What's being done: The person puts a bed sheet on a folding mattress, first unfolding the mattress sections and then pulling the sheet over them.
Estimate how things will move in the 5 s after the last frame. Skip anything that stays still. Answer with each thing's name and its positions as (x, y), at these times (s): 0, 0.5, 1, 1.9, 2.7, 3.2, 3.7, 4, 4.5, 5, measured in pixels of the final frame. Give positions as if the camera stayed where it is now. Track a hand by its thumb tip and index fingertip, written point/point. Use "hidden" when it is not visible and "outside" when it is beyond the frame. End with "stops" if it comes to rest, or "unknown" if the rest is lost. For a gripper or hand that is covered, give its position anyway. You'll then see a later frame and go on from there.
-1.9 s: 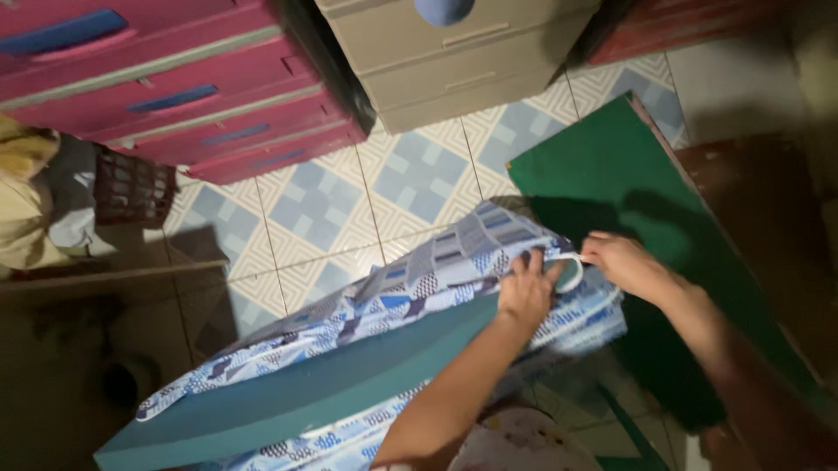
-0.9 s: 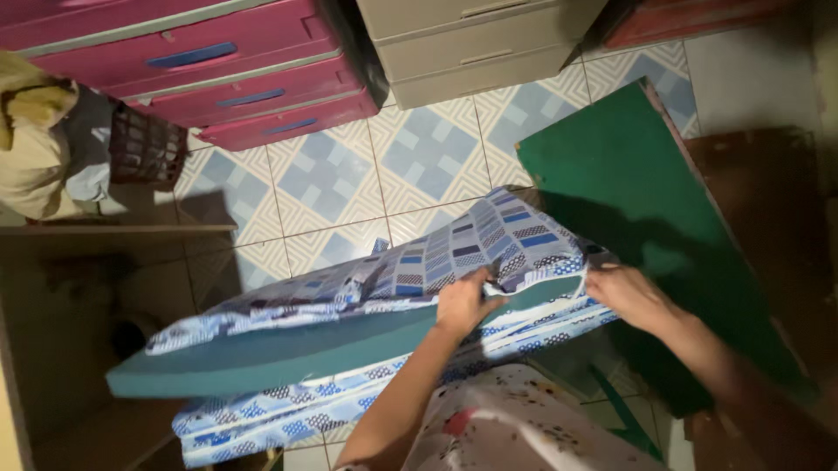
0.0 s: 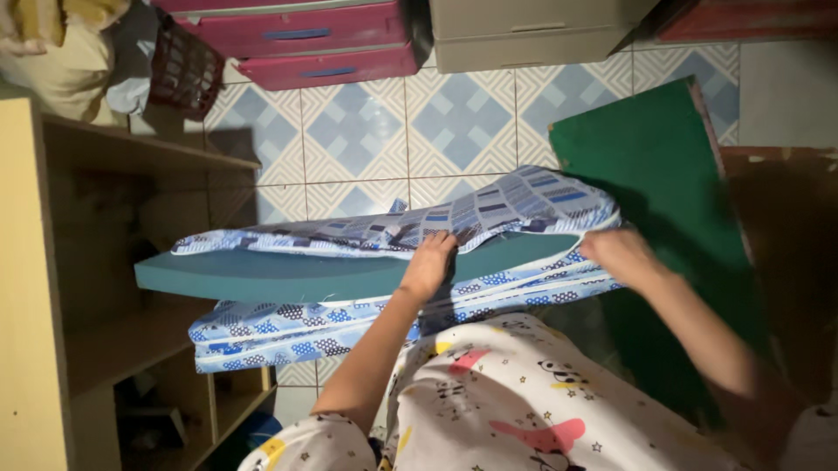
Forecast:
blue patterned mattress cover: (412, 229) (410, 233) (415, 233) (428, 235) (415, 247) (411, 241) (416, 239) (419, 230) (425, 226) (425, 226)
teal foam mattress pad: (347, 277) (352, 274) (351, 271) (343, 277) (324, 300) (328, 316) (335, 317) (342, 302) (347, 301) (350, 298)
left hand: (449, 252)/(453, 245) (482, 271)/(472, 234) (489, 241)/(484, 237) (422, 249)/(422, 248) (403, 269)/(397, 270) (403, 286)/(398, 288) (424, 294)/(445, 275) (446, 298)/(441, 274) (442, 280)/(443, 273) (443, 278)/(442, 272)
right hand: (586, 247)/(590, 252) (587, 253)/(594, 254) (531, 241)/(530, 230) (452, 265)/(451, 233) (492, 289)/(482, 277) (484, 277)/(487, 275) (485, 267)/(481, 261) (478, 264)/(480, 263) (596, 210)/(617, 198) (615, 212)/(618, 211)

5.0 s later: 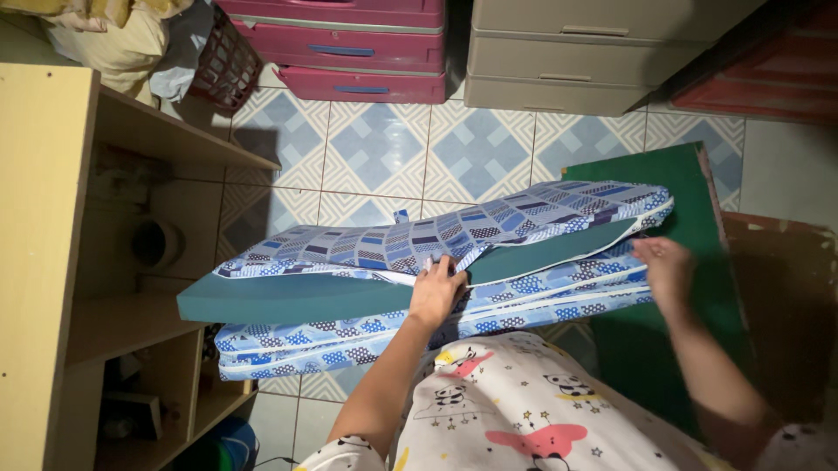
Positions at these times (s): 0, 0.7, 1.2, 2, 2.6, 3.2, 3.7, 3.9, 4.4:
blue patterned mattress cover: (449, 235) (447, 237) (446, 234) (424, 243) (415, 251) (426, 242) (418, 245) (414, 243) (410, 229)
teal foam mattress pad: (367, 297) (364, 296) (366, 294) (361, 323) (363, 309) (362, 304) (354, 306) (350, 308) (360, 281)
left hand: (461, 289)/(461, 282) (460, 289)/(461, 283) (461, 291)/(463, 283) (450, 283)/(443, 277) (454, 279)/(449, 273) (457, 275)/(451, 266) (434, 283)/(430, 274) (435, 299)/(426, 284) (501, 257)/(502, 230)
right hand: (634, 244)/(636, 243) (616, 230)/(636, 230) (619, 237)/(624, 242) (579, 160)/(604, 157) (605, 186)/(615, 178) (620, 193)/(626, 202) (594, 231)/(602, 231) (596, 225)/(600, 224) (593, 229)/(594, 229)

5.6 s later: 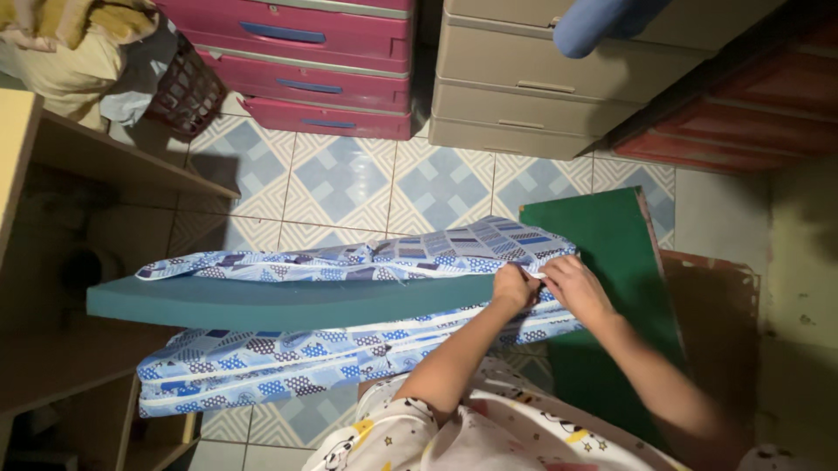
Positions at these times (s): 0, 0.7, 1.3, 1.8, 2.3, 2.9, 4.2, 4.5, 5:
blue patterned mattress cover: (380, 259) (382, 263) (386, 267) (384, 263) (391, 267) (378, 267) (381, 280) (383, 287) (387, 289)
teal foam mattress pad: (308, 304) (302, 308) (318, 304) (315, 305) (308, 298) (295, 312) (261, 314) (263, 323) (251, 313)
left hand: (537, 282)/(531, 288) (496, 288)/(493, 289) (456, 315)/(447, 293) (470, 324)/(473, 291) (501, 320)/(501, 315) (504, 286)/(498, 298) (429, 318)/(424, 320) (441, 321)/(435, 324) (354, 311)/(349, 286)
right hand: (547, 282)/(544, 271) (545, 277)/(544, 270) (504, 280)/(506, 264) (482, 267)/(482, 261) (492, 285)/(489, 285) (476, 286)/(475, 284) (496, 307)/(492, 291) (418, 311)/(418, 293) (428, 299)/(423, 297)

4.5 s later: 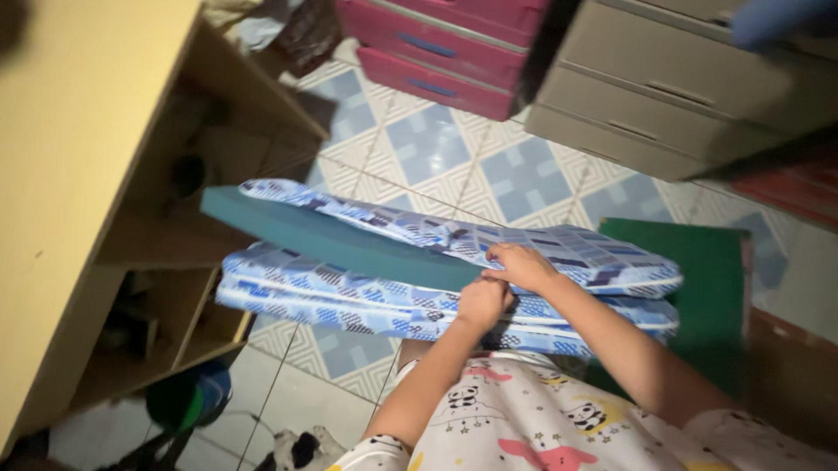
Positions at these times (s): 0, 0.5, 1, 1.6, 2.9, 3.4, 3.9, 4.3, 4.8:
blue patterned mattress cover: (458, 243) (467, 244) (470, 254) (468, 258) (464, 247) (464, 245) (463, 242) (466, 237) (461, 243)
teal foam mattress pad: (340, 246) (336, 232) (318, 271) (311, 277) (323, 272) (311, 253) (326, 243) (325, 237) (316, 241)
left hand: (507, 291)/(499, 292) (431, 256)/(433, 231) (448, 283)/(444, 280) (442, 286)/(445, 275) (451, 290)/(446, 273) (437, 275)/(440, 264) (485, 280)/(475, 291) (495, 280)/(487, 283) (469, 276)/(469, 280)
right hand: (488, 274)/(491, 258) (503, 265)/(498, 262) (520, 290)/(519, 279) (520, 292)/(522, 283) (535, 282)/(545, 288) (485, 294)/(490, 298) (490, 287)/(495, 293) (500, 307)/(506, 298) (504, 278)/(500, 276)

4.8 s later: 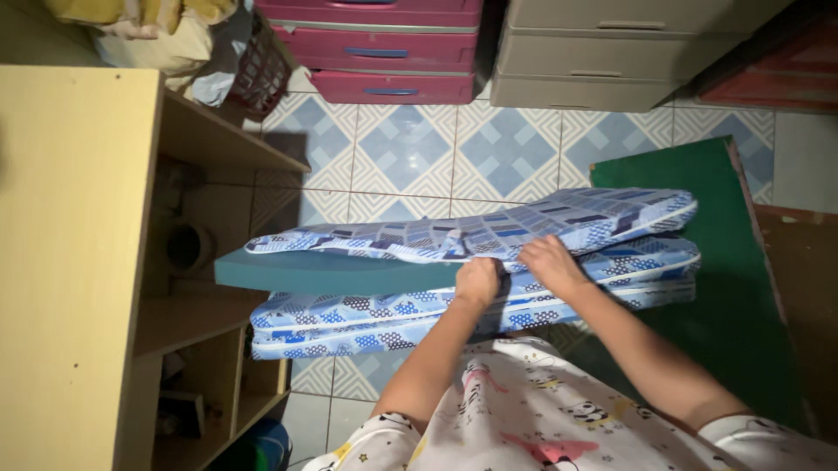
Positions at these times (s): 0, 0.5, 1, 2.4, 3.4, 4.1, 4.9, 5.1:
blue patterned mattress cover: (474, 238) (479, 252) (484, 240) (485, 234) (494, 246) (499, 227) (531, 228) (532, 225)
teal foam mattress pad: (334, 275) (318, 277) (315, 273) (320, 264) (326, 275) (342, 235) (365, 237) (370, 236)
left hand: (491, 268)/(491, 272) (440, 285)/(436, 288) (438, 302)/(428, 274) (432, 311)/(420, 259) (410, 322)/(416, 294) (388, 264)/(388, 250) (355, 255)/(364, 245) (335, 263)/(345, 254)
right hand: (526, 261)/(522, 260) (528, 266)/(527, 264) (429, 258)/(440, 241) (429, 259)/(423, 250) (446, 275)/(433, 268) (438, 233)/(436, 221) (466, 261)/(471, 246) (470, 263)/(473, 246)

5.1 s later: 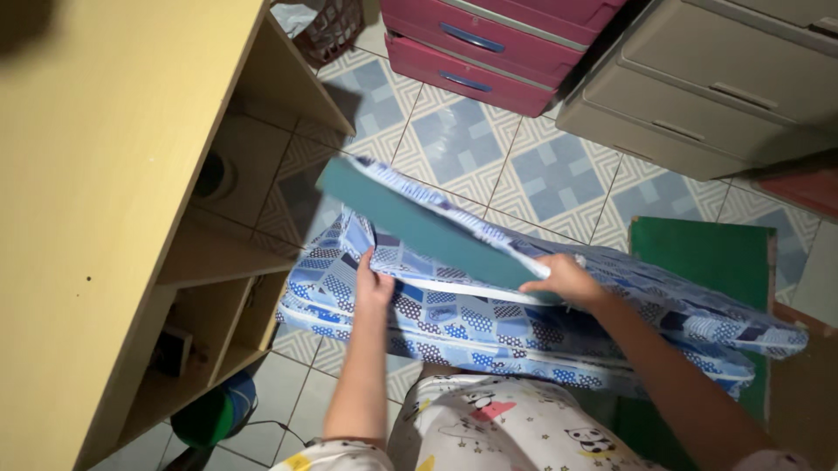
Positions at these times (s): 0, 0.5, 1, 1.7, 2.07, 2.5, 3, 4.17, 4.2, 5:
blue patterned mattress cover: (596, 272) (545, 268) (540, 272) (542, 281) (544, 269) (555, 272) (539, 269) (543, 266) (542, 267) (538, 273)
teal foam mattress pad: (422, 232) (394, 289) (400, 275) (405, 262) (387, 269) (383, 257) (363, 267) (377, 266) (377, 266) (350, 258)
left hand: (373, 247)/(385, 240) (311, 285)/(340, 263) (359, 261)/(355, 255) (372, 234)/(366, 241) (418, 280)/(387, 272) (472, 286)/(463, 279) (469, 288)/(461, 292) (526, 307)/(514, 303) (522, 305)/(514, 302) (442, 294)/(436, 298)
right hand: (523, 292)/(527, 274) (488, 317)/(499, 303) (433, 276)/(436, 255) (431, 268)/(429, 246) (466, 294)/(463, 274) (473, 281)/(471, 264) (479, 306)/(479, 299) (553, 312)/(558, 296) (553, 311)/(557, 296) (545, 307)/(550, 295)

